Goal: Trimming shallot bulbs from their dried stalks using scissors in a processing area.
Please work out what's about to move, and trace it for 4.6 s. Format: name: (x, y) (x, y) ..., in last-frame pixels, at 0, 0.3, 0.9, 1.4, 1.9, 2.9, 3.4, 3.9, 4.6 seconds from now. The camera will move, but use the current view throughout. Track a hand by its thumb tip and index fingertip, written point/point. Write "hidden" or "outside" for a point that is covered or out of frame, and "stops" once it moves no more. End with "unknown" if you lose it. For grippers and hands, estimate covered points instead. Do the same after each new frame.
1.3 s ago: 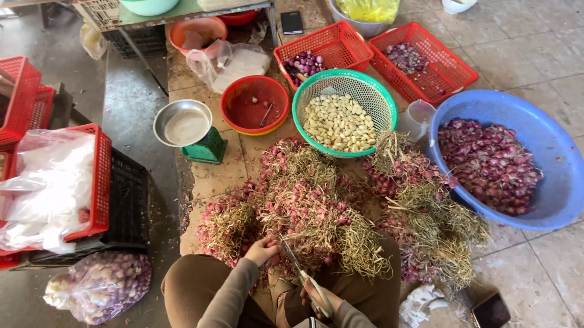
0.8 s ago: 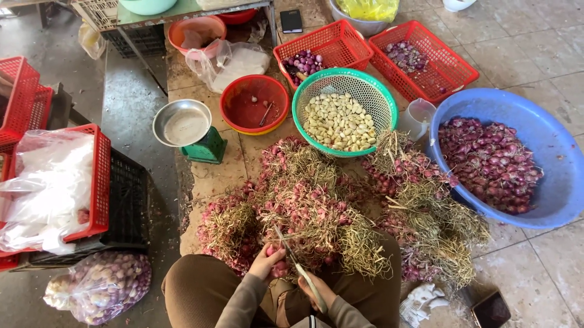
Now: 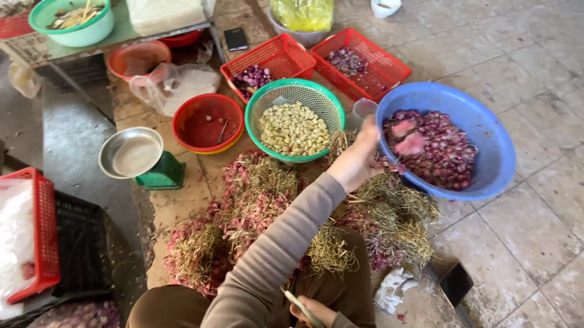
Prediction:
large metal scissors: (300, 307) (302, 302) (297, 295) (302, 301) (298, 276) (282, 251) (276, 272) (270, 266) (277, 238)
bunch of shallots with dried stalks: (324, 248) (324, 248) (259, 200) (288, 223) stops
handful of trimmed shallot bulbs: hidden hidden hidden hidden hidden hidden hidden (241, 242) (232, 251)
left hand: (372, 130)/(390, 119) (327, 248)/(340, 215) (261, 211)/(252, 196) (302, 248)/(307, 236) (240, 215)/(243, 209) (236, 227)/(238, 222) (246, 233)/(241, 223) (248, 243)/(251, 240) (232, 243)/(237, 244)
right hand: (298, 297)/(292, 302) (307, 311)/(310, 314) (300, 310)/(306, 310) (311, 303)/(308, 308) (309, 287)/(299, 310) (292, 252)/(275, 275) (285, 271)/(270, 294) (282, 260)/(265, 289) (300, 231)/(275, 255)

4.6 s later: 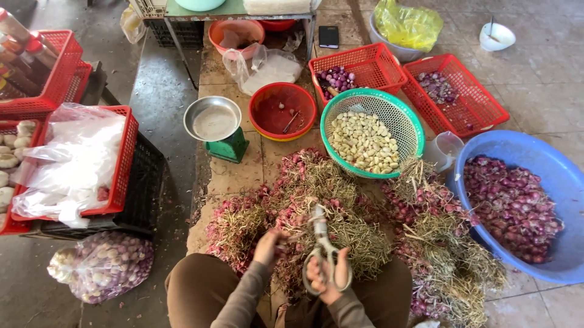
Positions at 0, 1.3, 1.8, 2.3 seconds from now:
large metal scissors: (324, 246) (313, 285) (297, 279) (329, 270)
handful of trimmed shallot bulbs: (278, 242) (274, 241) (263, 266) (265, 239)
left hand: (280, 235)/(284, 237) (282, 237)/(279, 241) (279, 251)/(282, 255) (269, 218)/(273, 223)
right hand: (349, 247)/(317, 262) (325, 293)/(303, 308) (298, 279)/(294, 299) (340, 277)/(319, 289)

